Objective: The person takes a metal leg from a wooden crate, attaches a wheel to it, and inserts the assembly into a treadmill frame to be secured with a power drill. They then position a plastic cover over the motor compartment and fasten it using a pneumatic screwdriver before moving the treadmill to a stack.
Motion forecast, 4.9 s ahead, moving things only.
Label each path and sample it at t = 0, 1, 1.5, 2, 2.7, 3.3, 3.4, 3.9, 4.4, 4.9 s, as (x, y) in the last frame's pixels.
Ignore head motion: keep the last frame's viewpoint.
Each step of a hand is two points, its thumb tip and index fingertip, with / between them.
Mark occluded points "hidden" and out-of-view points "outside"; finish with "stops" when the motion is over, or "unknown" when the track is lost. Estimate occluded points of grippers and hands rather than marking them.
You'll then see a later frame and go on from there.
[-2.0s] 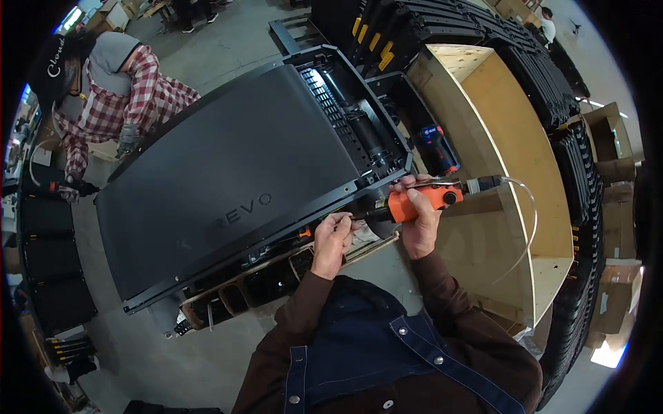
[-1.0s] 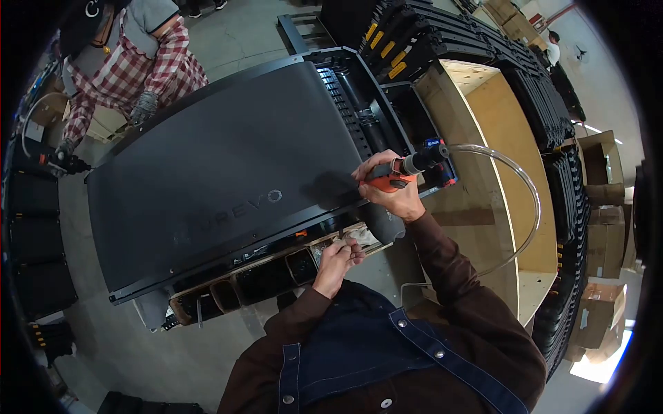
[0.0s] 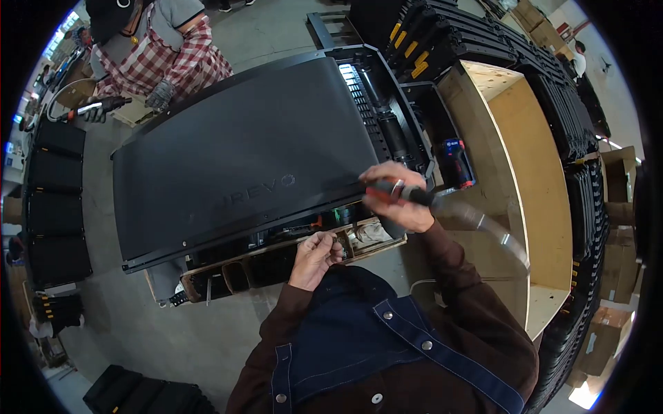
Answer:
orange pneumatic screwdriver: (392, 191) (284, 229) (167, 242) (153, 248) (143, 250) (173, 239) (179, 238) (166, 246) (105, 255) (101, 259)
left hand: (325, 234)/(333, 238) (230, 260)/(227, 256) (184, 245)/(189, 246) (201, 265)/(207, 265) (188, 280)/(199, 274) (175, 279)/(179, 270) (176, 280)/(180, 271) (148, 282)/(143, 281) (131, 264)/(132, 260) (140, 263)/(148, 260)
right hand: (368, 200)/(370, 179) (288, 207)/(285, 209) (158, 245)/(161, 220) (152, 255)/(143, 244) (145, 264)/(135, 254) (165, 226)/(167, 216) (171, 224)/(173, 216) (158, 232)/(162, 230) (101, 256)/(102, 238) (104, 268)/(98, 255)

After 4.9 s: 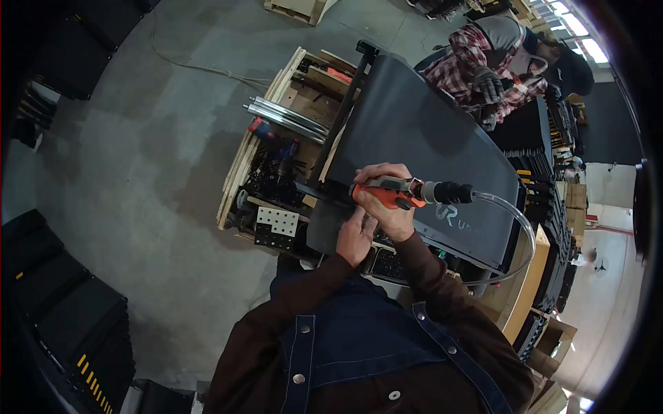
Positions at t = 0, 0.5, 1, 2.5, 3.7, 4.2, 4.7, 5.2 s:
orange pneumatic screwdriver: (396, 193) (384, 191) (373, 208) (453, 318) (472, 288) hidden hidden hidden
clear plastic wrapping sleeve: hidden hidden hidden hidden hidden hidden (466, 274) (478, 282)
left hand: (370, 213)/(376, 215) (377, 233)/(370, 216) (372, 268)/(372, 267) (375, 262)/(370, 255) (477, 312)/(473, 308) (518, 316)/(518, 314) (516, 298)/(516, 295) (515, 297)/(516, 294)
right hand: (359, 194)/(373, 171) (350, 203)/(361, 170) (340, 212)/(348, 188) (449, 315)/(452, 315) (472, 289)/(468, 288) (503, 322)/(501, 320) (467, 278)/(463, 278) (481, 282)/(475, 281)

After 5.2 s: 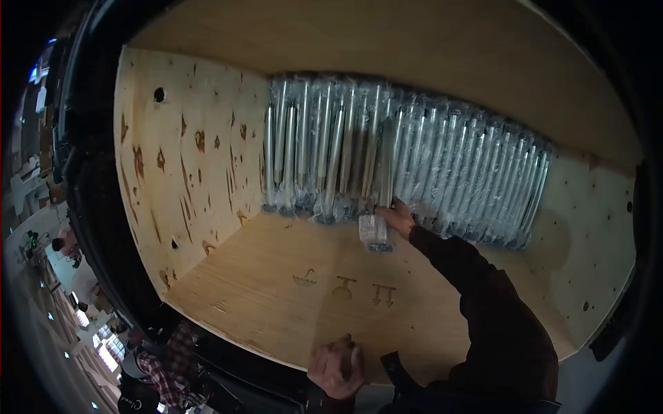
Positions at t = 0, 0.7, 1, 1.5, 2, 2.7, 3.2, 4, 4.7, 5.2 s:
metal roller tube with black pulley wheel: (385, 171) outside (478, 400) (442, 409) outside outside (303, 412) outside (202, 377) (194, 369)
clear plastic wrapping sleeve: (375, 230) outside (517, 409) (598, 362) hidden hidden hidden hidden hidden hidden
black rubber drive belt loop: hidden hidden hidden hidden outside (237, 295) outside outside (175, 366) (177, 357)
left hand: (355, 347)/(348, 336) outside outside/(471, 409) outside outside outside/(301, 413) outside/(288, 411) outside (206, 392)/(203, 390) (201, 377)/(196, 378)
right hand: (377, 209)/(381, 203) (551, 403)/(543, 374) (542, 389)/(536, 378) (596, 350)/(597, 340) outside (238, 286)/(233, 279) (263, 413)/(268, 408) outside (176, 374)/(179, 362) (180, 364)/(184, 353)

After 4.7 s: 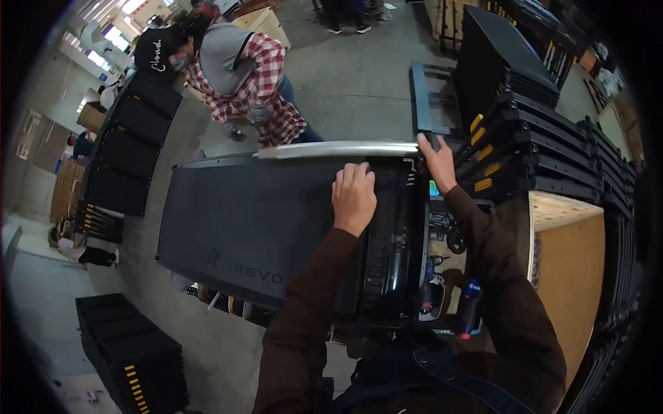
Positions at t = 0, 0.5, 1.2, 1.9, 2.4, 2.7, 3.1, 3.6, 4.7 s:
metal roller tube with black pulley wheel: (347, 150) (355, 137) (342, 309) (379, 310) (378, 301) stops
black rubber drive belt loop: (433, 142) (377, 115) (339, 145) (391, 144) (387, 144) (384, 146) (386, 146) stops
left hand: (373, 176)/(368, 168) (353, 153)/(349, 141) (345, 317)/(341, 314) (380, 319)/(373, 321) (378, 311)/(372, 313) (380, 306)/(373, 309) (376, 307)/(369, 307) (379, 307)/(372, 308) (335, 321)/(333, 320)
right hand: (419, 136)/(422, 143) (365, 115)/(373, 126) (344, 142)/(353, 141) (391, 149)/(400, 158) (393, 140)/(400, 150) (395, 142)/(400, 151) (434, 151)/(431, 149) (434, 295)/(437, 283) (446, 298)/(447, 291)

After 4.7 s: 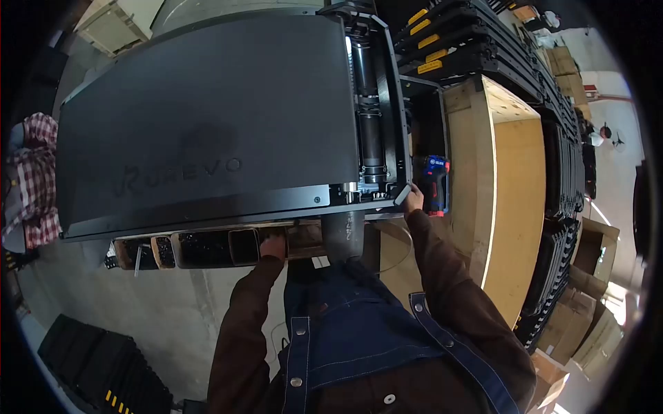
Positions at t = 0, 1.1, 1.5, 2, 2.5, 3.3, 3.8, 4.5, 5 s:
small black bolt: hidden (333, 258) (359, 250) (380, 216) (378, 193) (372, 193) (370, 193) (372, 192) hidden
left hand: (280, 240)/(277, 239) (316, 256)/(319, 250) (344, 250)/(342, 243) (361, 224)/(369, 215) (351, 201)/(362, 199) (354, 200)/(369, 192) (347, 203)/(360, 196) (346, 200)/(362, 196) (345, 199)/(355, 193)
right hand: (404, 186)/(402, 179) (353, 246)/(346, 243) (367, 256)/(366, 251) (393, 223)/(393, 219) (383, 197)/(383, 196) (378, 205)/(379, 201) (381, 202)/(381, 198) (380, 200)/(381, 197) (373, 211)/(377, 196)

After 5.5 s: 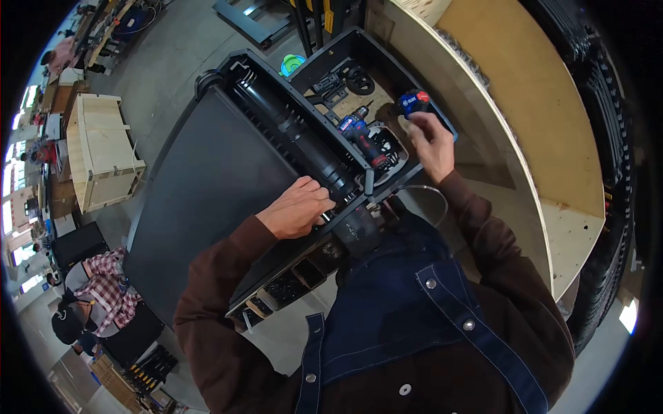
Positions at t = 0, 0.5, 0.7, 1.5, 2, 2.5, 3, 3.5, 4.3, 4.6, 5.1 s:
metal roller tube with black pulley wheel: (326, 216) (326, 216) (325, 216) (321, 205) (316, 193) (316, 190) (320, 195) (317, 197) hidden hidden (316, 188)
blue and red cordless drill with long bit: (416, 106) (418, 111) (445, 118) (432, 154) (416, 127) (406, 116) (409, 114) (401, 114) (411, 109) (434, 84) (420, 98)
left hand: (318, 223)/(328, 212) (320, 222)/(324, 214) (321, 221)/(324, 214) (317, 209)/(324, 201) (310, 198)/(317, 188) (310, 192)/(312, 188) (311, 196)/(312, 193) (308, 196)/(312, 192) (326, 189)/(321, 188) (331, 185)/(325, 186) (313, 198)/(317, 180)
right hand: (412, 127)/(411, 118) (417, 127)/(427, 118) (438, 134)/(440, 122) (434, 178)/(426, 170) (420, 150)/(417, 144) (412, 139)/(407, 135) (416, 142)/(410, 134) (411, 137)/(406, 132) (416, 127)/(407, 117) (429, 96)/(427, 95) (415, 108)/(425, 101)

